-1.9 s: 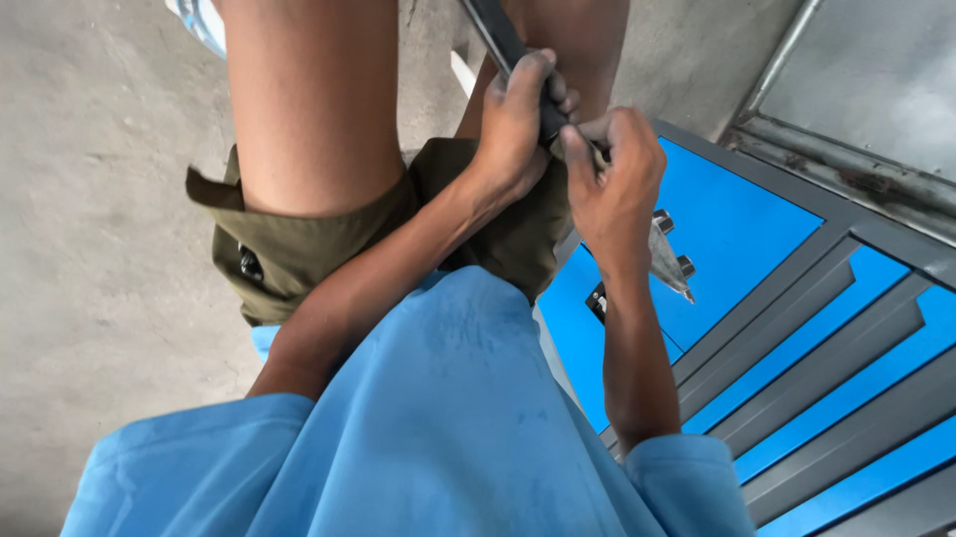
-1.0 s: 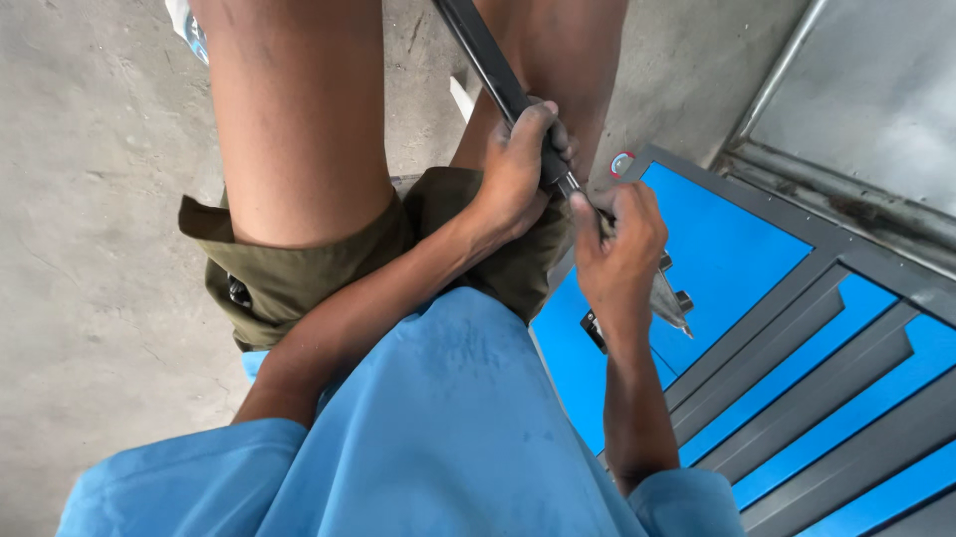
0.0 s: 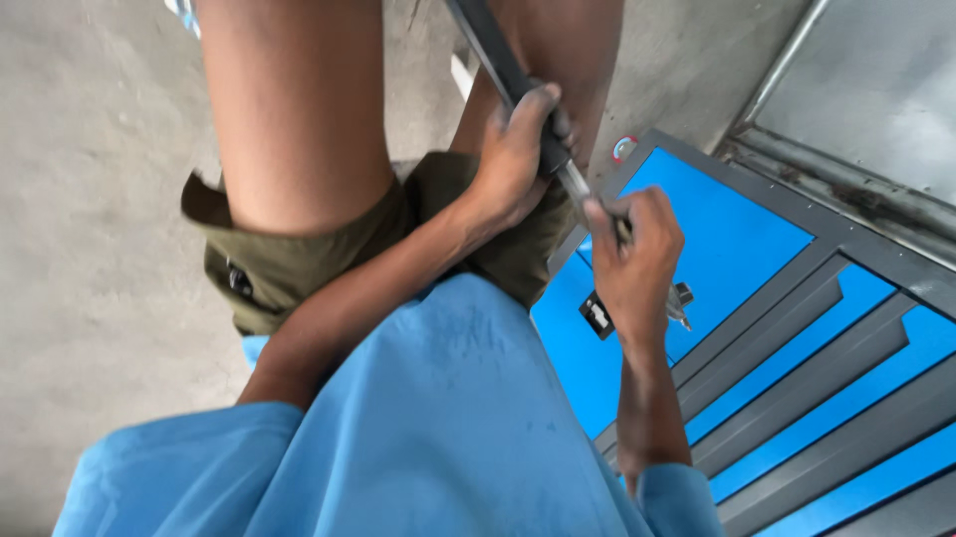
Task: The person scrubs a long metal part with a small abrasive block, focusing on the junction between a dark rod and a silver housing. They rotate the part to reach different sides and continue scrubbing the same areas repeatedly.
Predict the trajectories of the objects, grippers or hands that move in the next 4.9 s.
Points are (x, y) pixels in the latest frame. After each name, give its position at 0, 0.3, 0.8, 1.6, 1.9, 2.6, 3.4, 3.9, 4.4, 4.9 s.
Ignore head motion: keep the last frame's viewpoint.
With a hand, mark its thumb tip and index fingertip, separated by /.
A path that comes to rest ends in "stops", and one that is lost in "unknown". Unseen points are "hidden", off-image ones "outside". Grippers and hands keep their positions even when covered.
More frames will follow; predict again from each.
long metal part with dark rod and silver housing: (562, 164) (559, 155) (552, 155) (551, 151) (544, 148) (525, 145) (527, 143) (525, 138) (527, 129) (533, 141)
small dark gray abrasive block: (617, 227) (598, 187) (616, 224) (629, 254) (585, 176) (633, 259) (593, 227) (610, 234) (581, 200) (622, 272)
left hand: (553, 88)/(552, 107) (547, 79)/(548, 94) (541, 80)/(545, 92) (540, 75)/(544, 90) (528, 73)/(534, 84) (512, 67)/(513, 88) (510, 64)/(515, 76) (513, 64)/(513, 74) (511, 52)/(516, 66) (499, 72)/(521, 70)
right hand: (576, 184)/(603, 200) (571, 175)/(599, 186) (576, 183)/(608, 191) (586, 238)/(613, 234) (546, 184)/(578, 175) (592, 249)/(615, 247) (561, 218)/(589, 218) (569, 222)/(597, 223) (545, 195)/(578, 191) (587, 267)/(607, 269)

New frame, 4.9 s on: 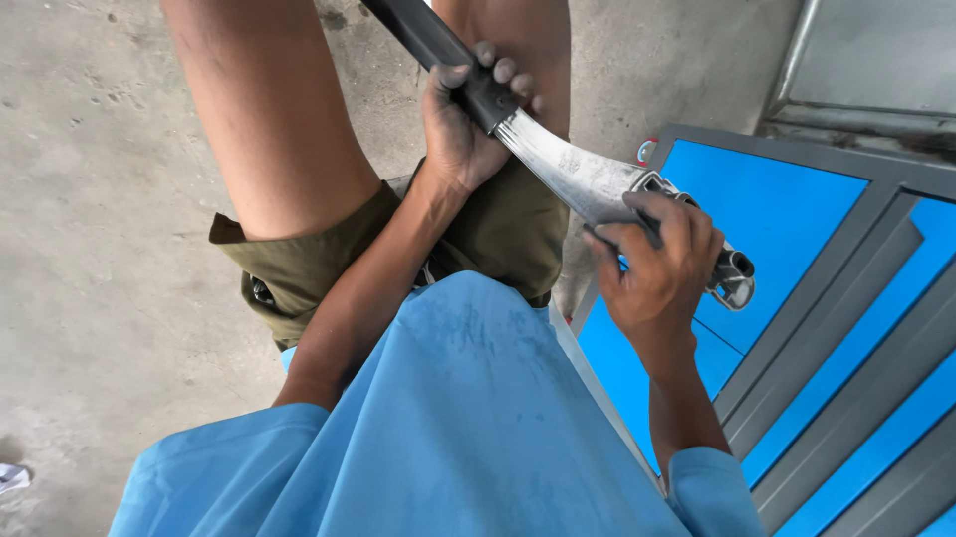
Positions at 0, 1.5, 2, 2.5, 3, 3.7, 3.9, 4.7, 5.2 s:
long metal part with dark rod and silver housing: (505, 122) (540, 102) (522, 102) (526, 108) (528, 130) (526, 127) (526, 122) (516, 136) (510, 116)
small dark gray abrasive block: (627, 234) (542, 84) (593, 146) (534, 115) (522, 124) (517, 129) (560, 98) (517, 142) (494, 144)
left hand: (462, 68)/(482, 63) (513, 6)/(536, 46) outside/(475, 10) (475, 2)/(485, 28) (479, 19)/(488, 42) (470, 21)/(487, 44) (465, 18)/(482, 40) (457, 33)/(474, 52) (462, 24)/(474, 40)
right hand: (591, 238)/(608, 233) (505, 119)/(531, 101) (569, 137)/(597, 135) (517, 125)/(541, 107) (505, 140)/(527, 116) (483, 135)/(502, 121) (547, 98)/(552, 88) (505, 140)/(528, 122) (504, 144)/(493, 141)

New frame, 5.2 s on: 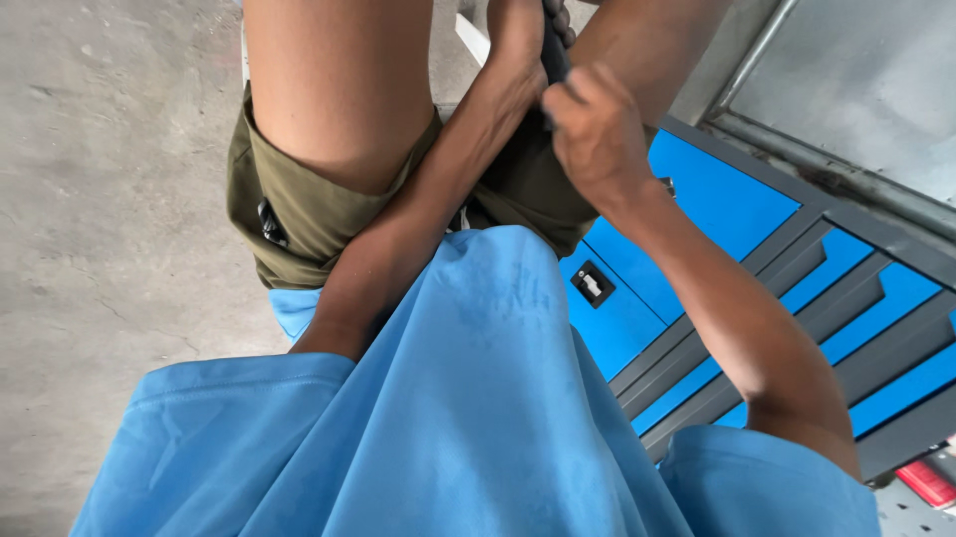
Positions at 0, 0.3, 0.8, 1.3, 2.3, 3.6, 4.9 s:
long metal part with dark rod and silver housing: (559, 81) (562, 80) (556, 77) (542, 83) (539, 82) (554, 73) (563, 82)
small dark gray abrasive block: (556, 113) (572, 108) (577, 93) (556, 103) (550, 105) (571, 112) (594, 97)
right hand: (562, 115)/(559, 111) (555, 104)/(567, 98) (564, 85)/(588, 79) (544, 101)/(558, 89) (556, 99)/(560, 91) (543, 104)/(564, 91) (567, 135)/(588, 77)

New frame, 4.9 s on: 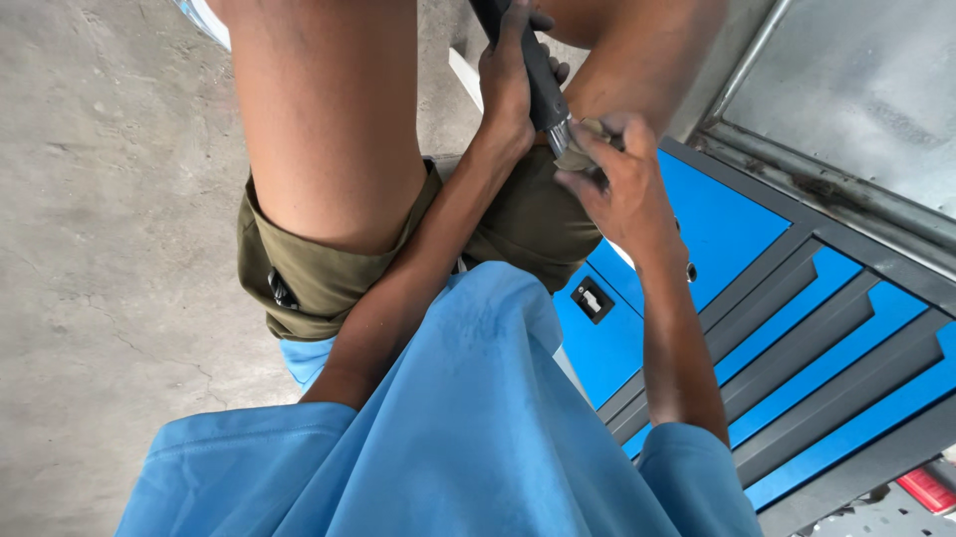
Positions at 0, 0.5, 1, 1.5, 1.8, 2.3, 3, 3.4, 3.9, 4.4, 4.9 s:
long metal part with dark rod and silver housing: (556, 125) (550, 123) (546, 120) (545, 115) (543, 114) (526, 108) (516, 102) (519, 96) (510, 88) (491, 87) (487, 81)
small dark gray abrasive block: (584, 146) (588, 125) (576, 122) (574, 114) (571, 112) (534, 130) (535, 120) (577, 70) (648, 153) (624, 154) (620, 152)
left hand: (520, 7)/(545, 31) (518, 5)/(541, 26) outside/(534, 24) outside/(529, 26) outside/(520, 24) outside/(507, 13) outside/(502, 4) outside (521, 41)/(475, 13) (500, 74)/(448, 29) (511, 109)/(443, 45)
right hand: (561, 181)/(578, 128) (575, 129)/(581, 115) (575, 117)/(570, 107) (571, 120)/(566, 107) (575, 127)/(565, 106) (559, 137)/(536, 110) (549, 122)/(532, 96) (572, 83)/(574, 64) (642, 152)/(638, 148) (620, 154)/(615, 149) (618, 149)/(610, 144)

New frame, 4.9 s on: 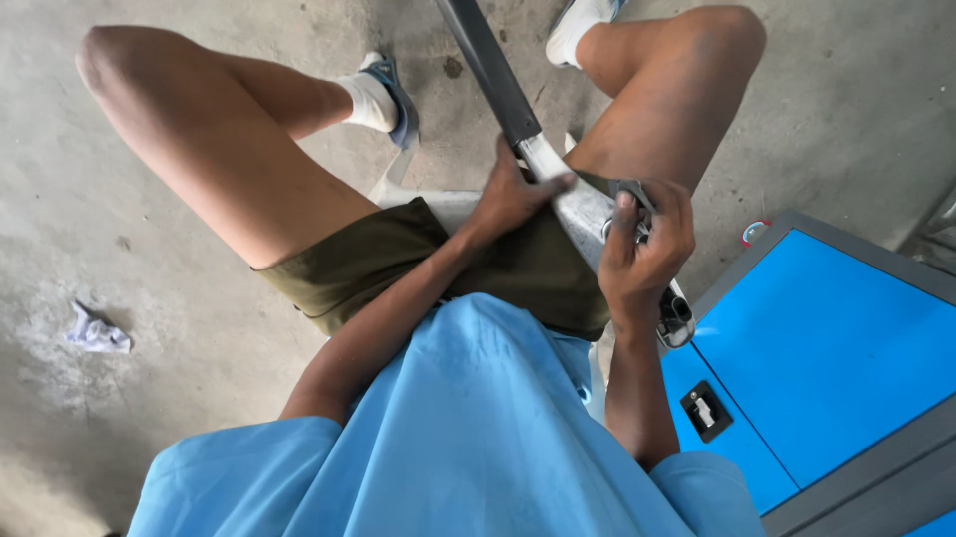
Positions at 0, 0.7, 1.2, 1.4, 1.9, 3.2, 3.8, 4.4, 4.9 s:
small dark gray abrasive block: (633, 195) (647, 193) (557, 181) (570, 205) (547, 185) (567, 220) (573, 216) (549, 186) (566, 204)
left hand: (570, 171)/(523, 124) (514, 90)/(533, 98) (525, 66)/(528, 85) (527, 71)/(533, 86) (517, 75)/(532, 92) (533, 94)/(531, 107) (533, 94)/(531, 108) (533, 86)/(527, 102) (527, 86)/(524, 101)
right hand: (625, 190)/(627, 189) (632, 193)/(635, 189) (560, 187)/(562, 179) (571, 212)/(571, 204) (577, 204)/(554, 188) (576, 231)/(559, 206) (588, 232)/(566, 206) (577, 221)/(569, 205) (583, 220)/(586, 214)

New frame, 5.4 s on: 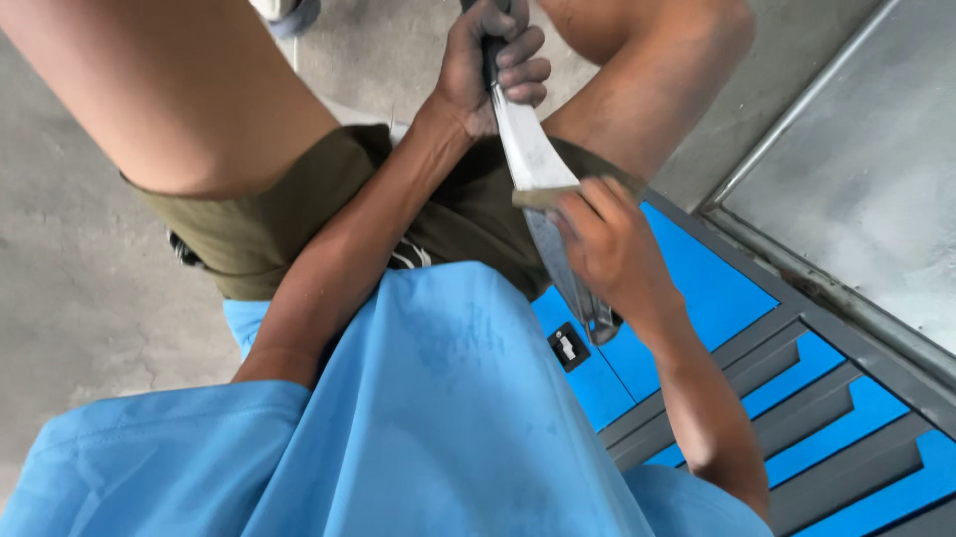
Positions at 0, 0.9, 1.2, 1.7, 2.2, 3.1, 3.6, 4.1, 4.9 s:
long metal part with dark rod and silver housing: (503, 88) (519, 57) (508, 33) (492, 18) (484, 17) (482, 7) (478, 11) (524, 18) (537, 42)
small dark gray abrasive block: (544, 197) (630, 169) (618, 154) (604, 137) (588, 134) (580, 128) (570, 131) (577, 139) (611, 177)
left hand: (508, 20)/(493, 43) (553, 89)/(510, 31) (526, 65)/(499, 85) (535, 74)/(501, 36) (548, 110)/(507, 73) outside/(492, 34) (524, 89)/(501, 73) (526, 85)/(561, 79) (529, 141)/(610, 28)
right hand: (571, 217)/(560, 200) (645, 168)/(608, 150) (635, 154)/(600, 137) (624, 146)/(586, 129) (602, 137)/(562, 125) (592, 133)/(558, 132) (588, 140)/(551, 132) (604, 161)/(585, 132) (634, 178)/(612, 194)

